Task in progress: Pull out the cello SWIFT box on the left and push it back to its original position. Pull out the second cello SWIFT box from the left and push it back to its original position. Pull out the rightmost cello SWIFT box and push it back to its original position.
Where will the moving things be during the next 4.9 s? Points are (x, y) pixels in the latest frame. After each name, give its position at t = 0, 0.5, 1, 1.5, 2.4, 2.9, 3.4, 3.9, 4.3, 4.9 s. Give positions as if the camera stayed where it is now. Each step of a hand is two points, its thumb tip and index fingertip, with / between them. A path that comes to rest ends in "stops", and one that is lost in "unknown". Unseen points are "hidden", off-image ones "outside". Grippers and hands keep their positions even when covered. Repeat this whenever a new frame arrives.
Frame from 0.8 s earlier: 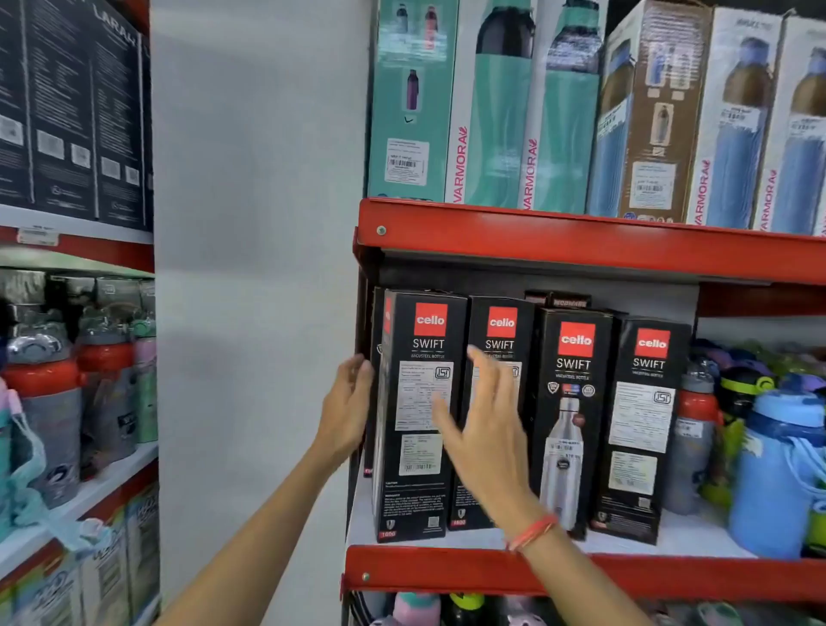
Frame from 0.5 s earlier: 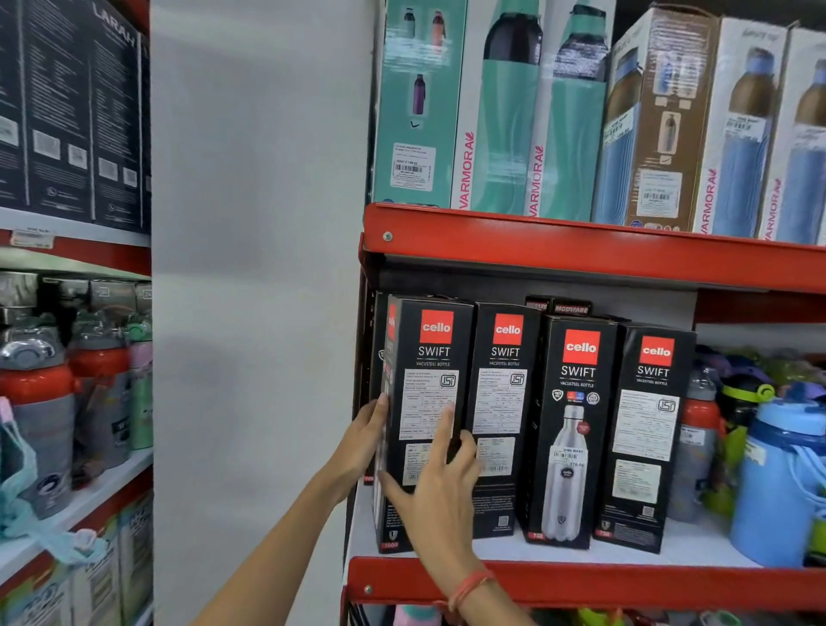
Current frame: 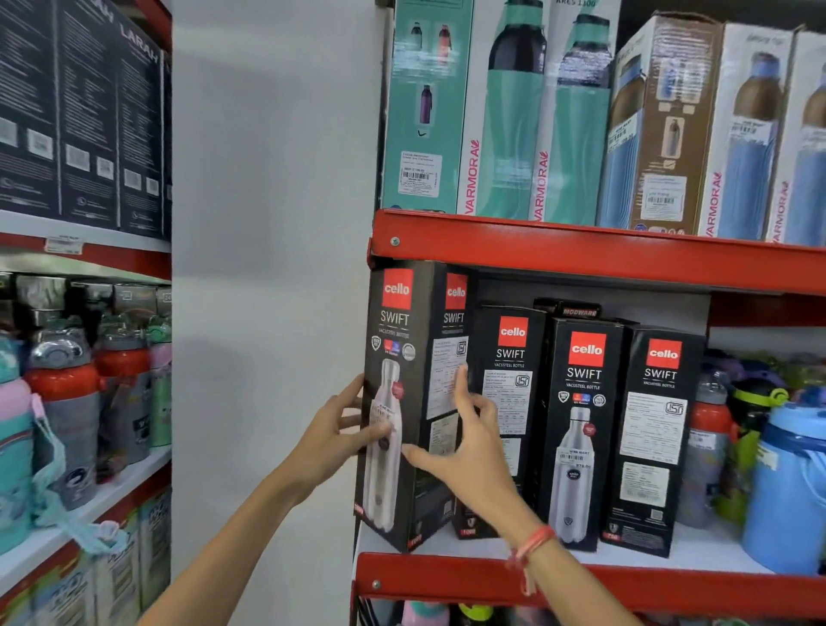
black cello SWIFT bottle box: (508, 410) (508, 410) (508, 410) (523, 422) (544, 420) (505, 421) (510, 420) (499, 421) stops
black cello SWIFT bottle box: (652, 440) (652, 440) (652, 440) (652, 440) (652, 440) (652, 440) (652, 440) (677, 444) (724, 438) (679, 421)
left hand: (394, 418)/(379, 368) (407, 445)/(373, 370) (408, 452)/(378, 385) (428, 440)/(402, 390) (543, 455)/(485, 374) (512, 445)/(462, 389) (520, 443)/(490, 396) (624, 449)/(613, 424) (724, 462)/(659, 406) (695, 435)/(638, 375)
right hand: (401, 445)/(465, 360) (422, 444)/(447, 362) (458, 408)/(467, 391) (469, 433)/(544, 380) (530, 443)/(557, 352) (510, 434)/(532, 369) (593, 415)/(588, 398) (647, 443)/(738, 390) (733, 445)/(801, 369) (692, 428)/(700, 355)

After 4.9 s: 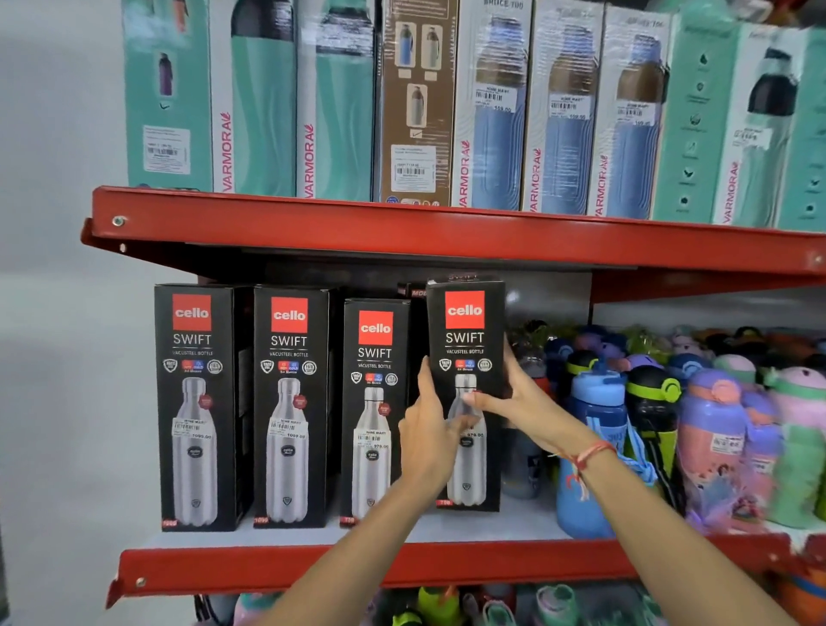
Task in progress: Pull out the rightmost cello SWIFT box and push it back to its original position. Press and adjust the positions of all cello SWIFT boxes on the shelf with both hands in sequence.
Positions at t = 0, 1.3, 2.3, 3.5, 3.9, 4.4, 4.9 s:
black cello SWIFT bottle box: (199, 407) (199, 407) (180, 416) stops
left hand: (471, 408)/(423, 351) (153, 447)/(152, 429) (104, 496)/(120, 452) (218, 502)/(232, 466) (361, 490)/(342, 451) (350, 497)/(336, 469) (401, 505)/(393, 467)
right hand: (467, 402)/(490, 329) (207, 470)/(233, 434) (168, 506)/(220, 447) (296, 499)/(317, 459) (387, 478)/(406, 449) (387, 492)/(406, 454) (445, 484)/(449, 453)

